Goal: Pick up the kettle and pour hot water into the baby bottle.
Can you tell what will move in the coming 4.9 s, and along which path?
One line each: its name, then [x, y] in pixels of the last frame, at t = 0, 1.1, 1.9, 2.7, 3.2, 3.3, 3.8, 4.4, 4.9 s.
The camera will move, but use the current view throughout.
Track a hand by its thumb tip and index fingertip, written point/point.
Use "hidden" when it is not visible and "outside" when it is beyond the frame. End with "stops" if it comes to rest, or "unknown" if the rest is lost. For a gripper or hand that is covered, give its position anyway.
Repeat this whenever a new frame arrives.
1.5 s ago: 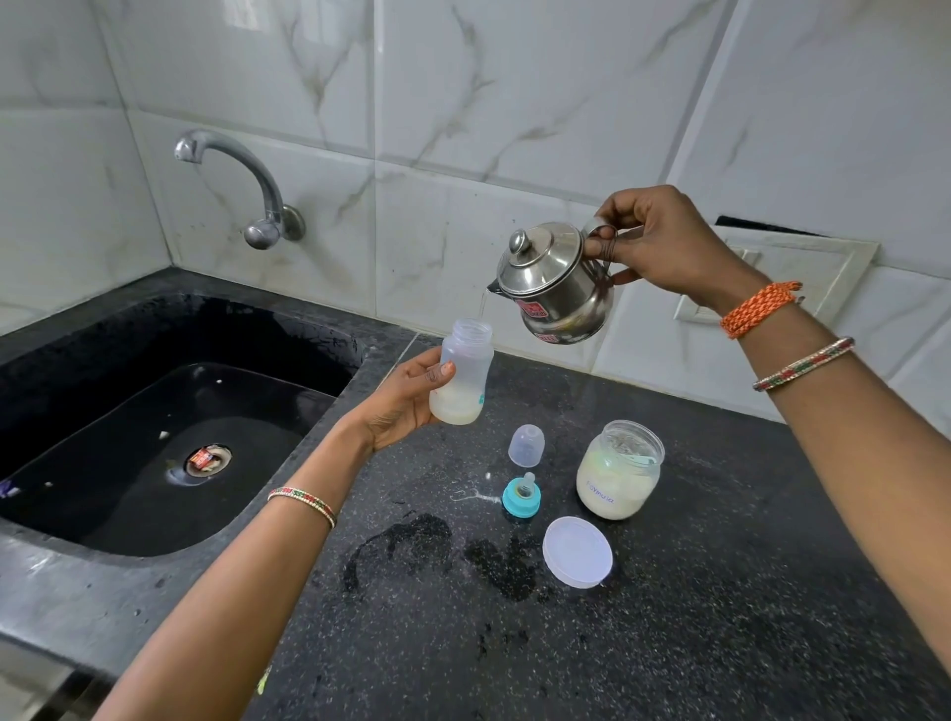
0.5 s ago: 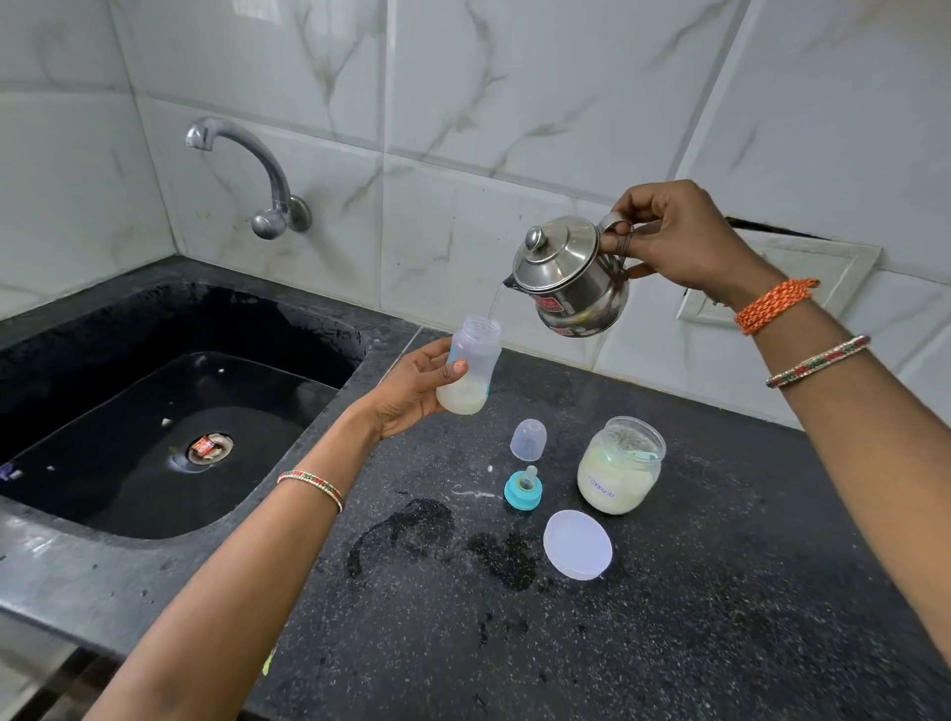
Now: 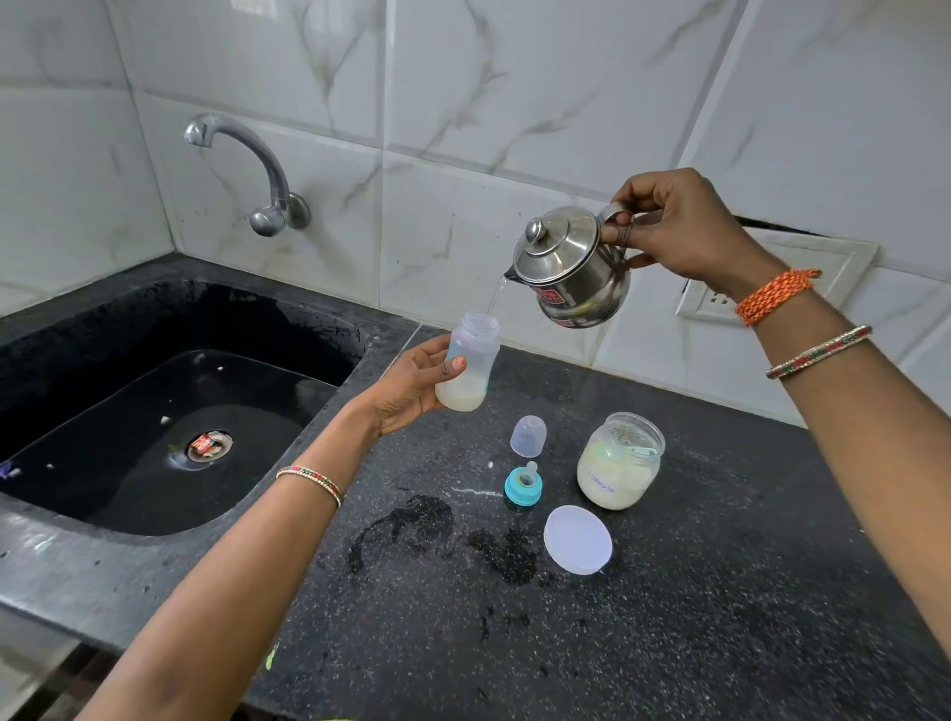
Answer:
steel kettle: [569, 269] [573, 275] [566, 280] [575, 277] [578, 275] [576, 274] [566, 293] stops
baby bottle: [468, 364] [477, 364] [470, 365] [475, 374] [475, 380] [475, 381] [479, 374] stops
left hand: [472, 367]/[482, 343] [480, 368]/[490, 344] [472, 369]/[481, 345] [479, 379]/[486, 354] [480, 385]/[486, 359] [479, 384]/[486, 360] [484, 379]/[490, 353] stops
right hand: [599, 235]/[616, 228] [597, 244]/[607, 228] [591, 256]/[597, 241] [597, 254]/[608, 242] [599, 255]/[606, 240] [599, 254]/[605, 241] [597, 258]/[612, 255] [589, 273]/[595, 265] [591, 267]/[594, 261]

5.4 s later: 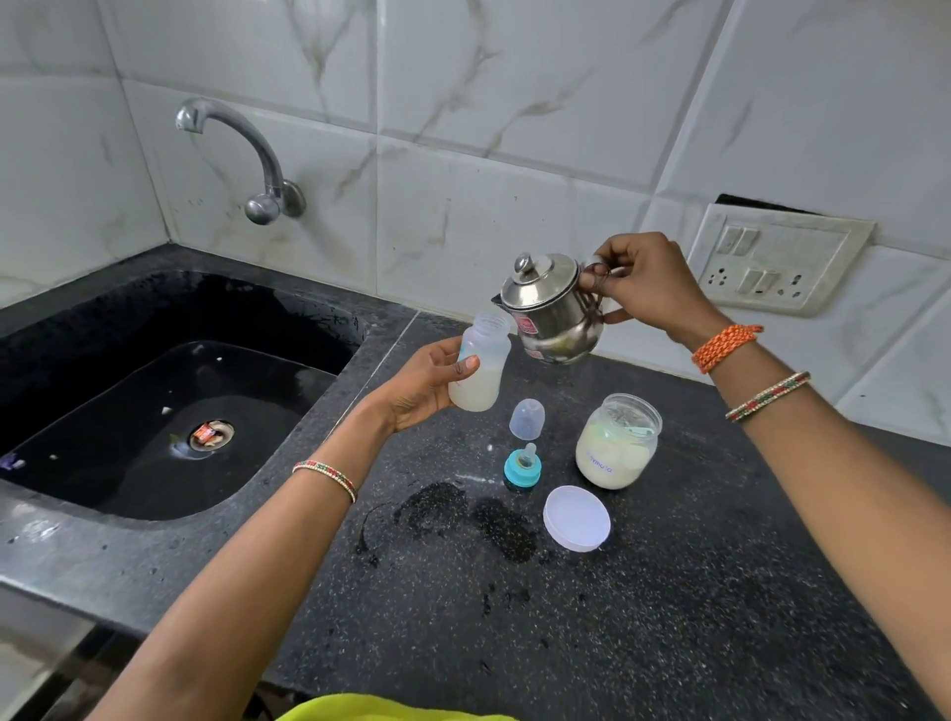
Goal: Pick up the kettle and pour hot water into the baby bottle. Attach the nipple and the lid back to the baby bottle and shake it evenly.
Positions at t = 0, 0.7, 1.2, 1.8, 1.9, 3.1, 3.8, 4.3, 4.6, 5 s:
steel kettle: [551, 309] [544, 312] [560, 311] [555, 310] [555, 308] [517, 392] [534, 336] [545, 331] stops
baby bottle: [481, 364] [479, 362] [476, 370] [470, 378] [471, 381] [445, 436] [451, 449] stops
left hand: [488, 365]/[496, 347] [492, 361]/[495, 343] [489, 381]/[493, 345] [476, 386]/[484, 346] [475, 388]/[484, 349] [440, 453]/[453, 410] [504, 323]/[514, 326] [521, 322]/[526, 319] [500, 329]/[497, 310] [425, 417]/[440, 378]
right hand: [581, 280]/[592, 279] [583, 290]/[602, 295] [580, 262]/[592, 265] [549, 255]/[567, 258] [547, 254]/[567, 253] [549, 363]/[551, 358] [561, 323]/[558, 321] [571, 325]/[578, 316] [558, 303]/[572, 290] [511, 486]/[500, 454]

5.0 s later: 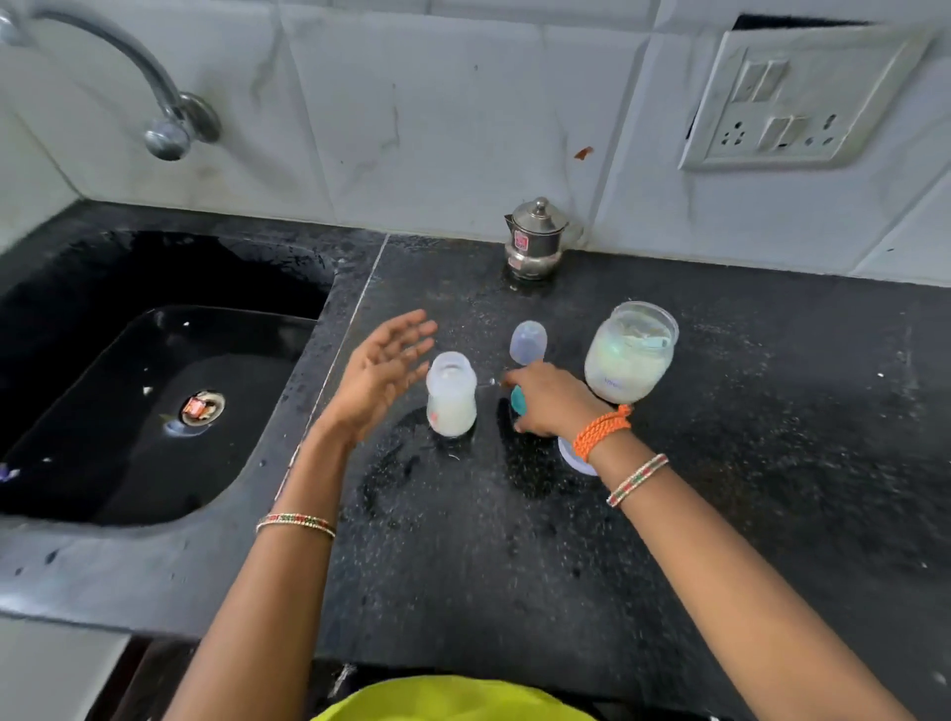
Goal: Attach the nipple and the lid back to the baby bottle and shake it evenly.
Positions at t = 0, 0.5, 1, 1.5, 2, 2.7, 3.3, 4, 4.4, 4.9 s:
baby bottle: [452, 395] [452, 405] [454, 406] [455, 401] [453, 404] [445, 405] [444, 408] [449, 406] [443, 407] [435, 413]
bottle nipple with teal ring: [519, 400] [452, 358] [448, 377] [449, 366] [449, 362] [454, 367] [445, 371] stops
clear bottle cap: [528, 342] [528, 342] [528, 342] [528, 342] [528, 342] [528, 342] [528, 342] [454, 309] [442, 359] [436, 357]
left hand: [416, 370]/[425, 321] [470, 408]/[453, 370] [465, 409]/[448, 372] [468, 414]/[448, 371] [468, 412]/[448, 373] [461, 410]/[449, 374] [467, 418]/[450, 385] [465, 423]/[444, 381] [465, 424]/[449, 392] [449, 421]/[445, 393]
right hand: [521, 422]/[505, 389] [464, 382]/[436, 347] [405, 376]/[477, 374] [453, 372]/[416, 326] [418, 383]/[457, 352] [429, 386]/[454, 353] [421, 397]/[439, 357] [435, 304]/[465, 287] [416, 369]/[436, 353] [417, 369]/[433, 346]

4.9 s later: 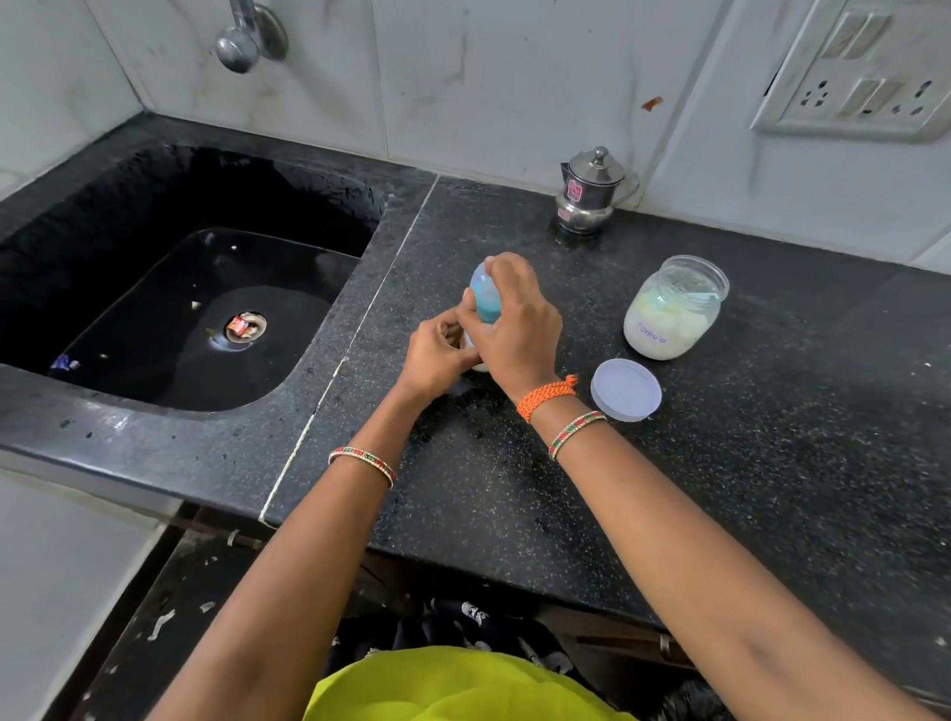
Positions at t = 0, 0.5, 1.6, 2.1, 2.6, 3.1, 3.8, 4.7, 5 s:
baby bottle: [474, 345] [483, 333] [675, 104] [597, 197] [563, 217] [553, 200] [613, 117] [580, 196] [669, 115]
bottle nipple with teal ring: [486, 303] [485, 304] [758, 59] [615, 117] [582, 138] [585, 125] [687, 61] [617, 132] [753, 136]
clear bottle cap: [486, 284] [493, 279] outside [662, 47] [613, 78] [614, 71] [751, 23] [648, 85] [800, 134]
left hand: [488, 352]/[488, 324] [476, 368]/[487, 327] [487, 195]/[516, 170] [508, 197]/[533, 191] [490, 191]/[516, 200] [539, 175]/[572, 193] [477, 190]/[484, 178] [478, 191]/[494, 182] [456, 199]/[471, 188]
right hand: [469, 291]/[485, 272] [467, 338]/[496, 260] [689, 80]/outside [592, 154]/[657, 17] [565, 154]/[623, 54] [525, 154]/[646, 36] [621, 75]/[700, 27] [565, 134]/[608, 117] [688, 83]/[687, 104]

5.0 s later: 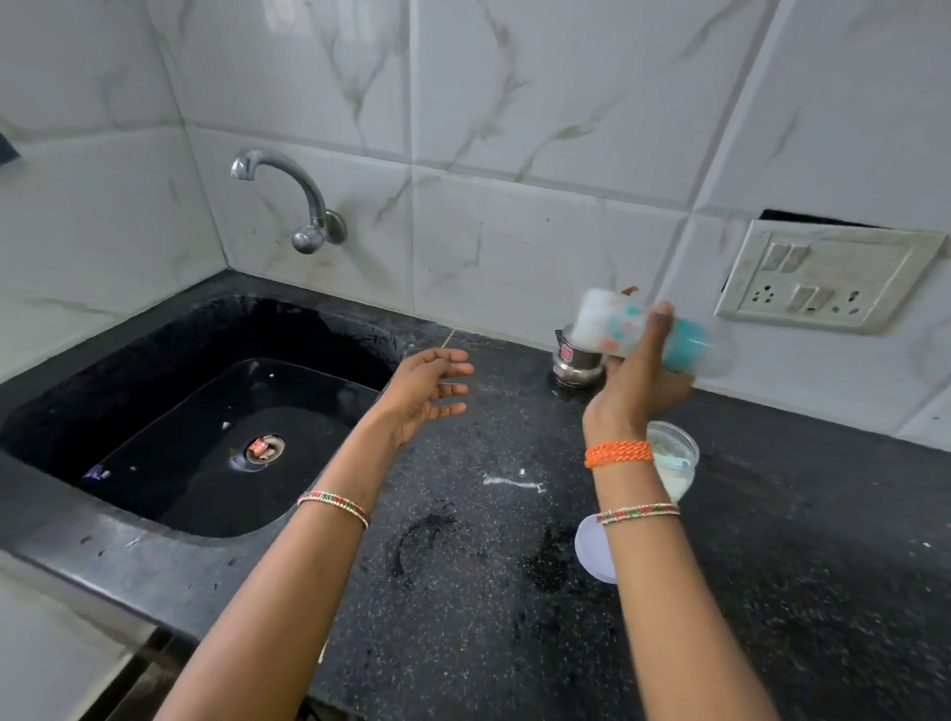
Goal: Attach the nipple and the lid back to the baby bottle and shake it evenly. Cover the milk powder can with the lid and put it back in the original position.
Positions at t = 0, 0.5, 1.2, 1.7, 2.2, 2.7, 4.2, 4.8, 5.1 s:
baby bottle: [617, 326] [558, 330] [570, 307] [533, 443] stops
bottle nipple with teal ring: [684, 345] [625, 320] [633, 296] [538, 404] [534, 419] stops
clear bottle cap: [712, 352] [653, 319] [662, 289] [540, 386] [542, 398] stops
round lavender jar lid: [597, 549] [597, 549] [597, 549] [597, 549] [597, 549] [595, 543] [657, 442] [654, 436] [655, 433]
left hand: [456, 367]/[468, 359] [454, 372]/[470, 369] [461, 389]/[477, 385] [473, 421]/[487, 425] [464, 460]/[478, 463] [539, 504]/[552, 509] [669, 497]/[645, 434] [680, 498]/[652, 434] [681, 497]/[649, 435]
right hand: [629, 305]/[631, 317] [570, 299]/[591, 303] [587, 271]/[609, 281] [510, 410]/[531, 395] [516, 389]/[546, 381] [584, 574]/[586, 502] [650, 456]/[640, 414] [628, 448]/[655, 411] [626, 437]/[664, 412]

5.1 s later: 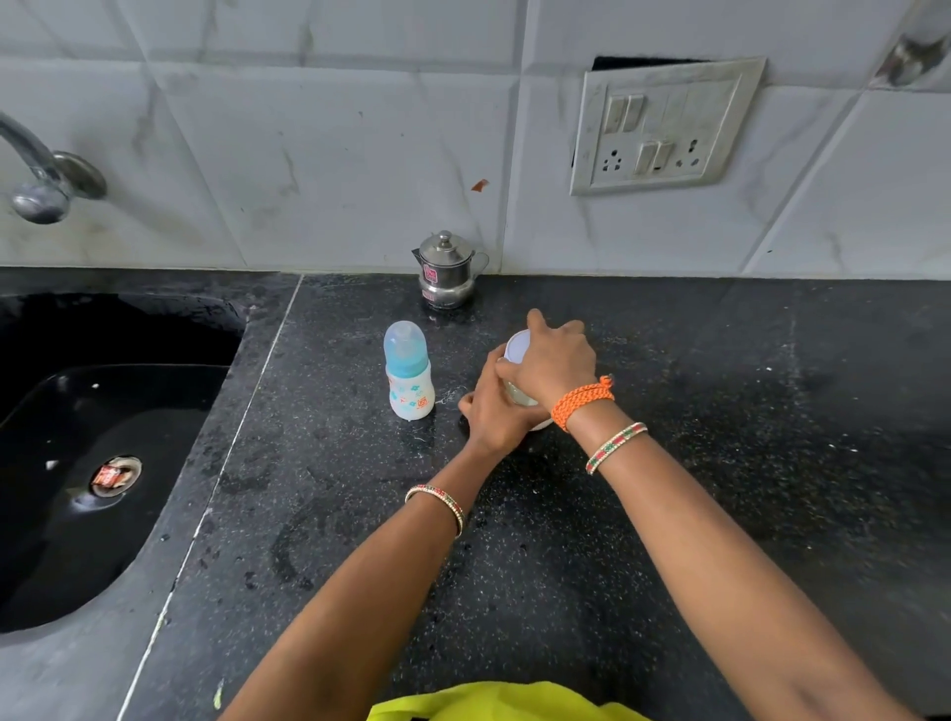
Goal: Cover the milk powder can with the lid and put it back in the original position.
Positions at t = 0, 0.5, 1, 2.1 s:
baby bottle: [412, 392] [412, 392] [412, 392] [471, 322]
bottle nipple with teal ring: [406, 360] [406, 360] [406, 360] [472, 289]
clear bottle cap: [404, 340] [404, 340] [404, 340] [472, 266]
milk powder jar: [529, 389] [526, 254] [519, 271] [521, 273]
round lavender jar lid: [523, 348] [542, 219] [523, 241] [523, 243]
left hand: [561, 403]/[523, 348] [449, 228]/[454, 206] [425, 275]/[430, 267] [385, 357]/[394, 347]
right hand: [499, 358]/[532, 319] [512, 234]/[537, 207] [505, 258]/[520, 239] [452, 328]/[472, 294]

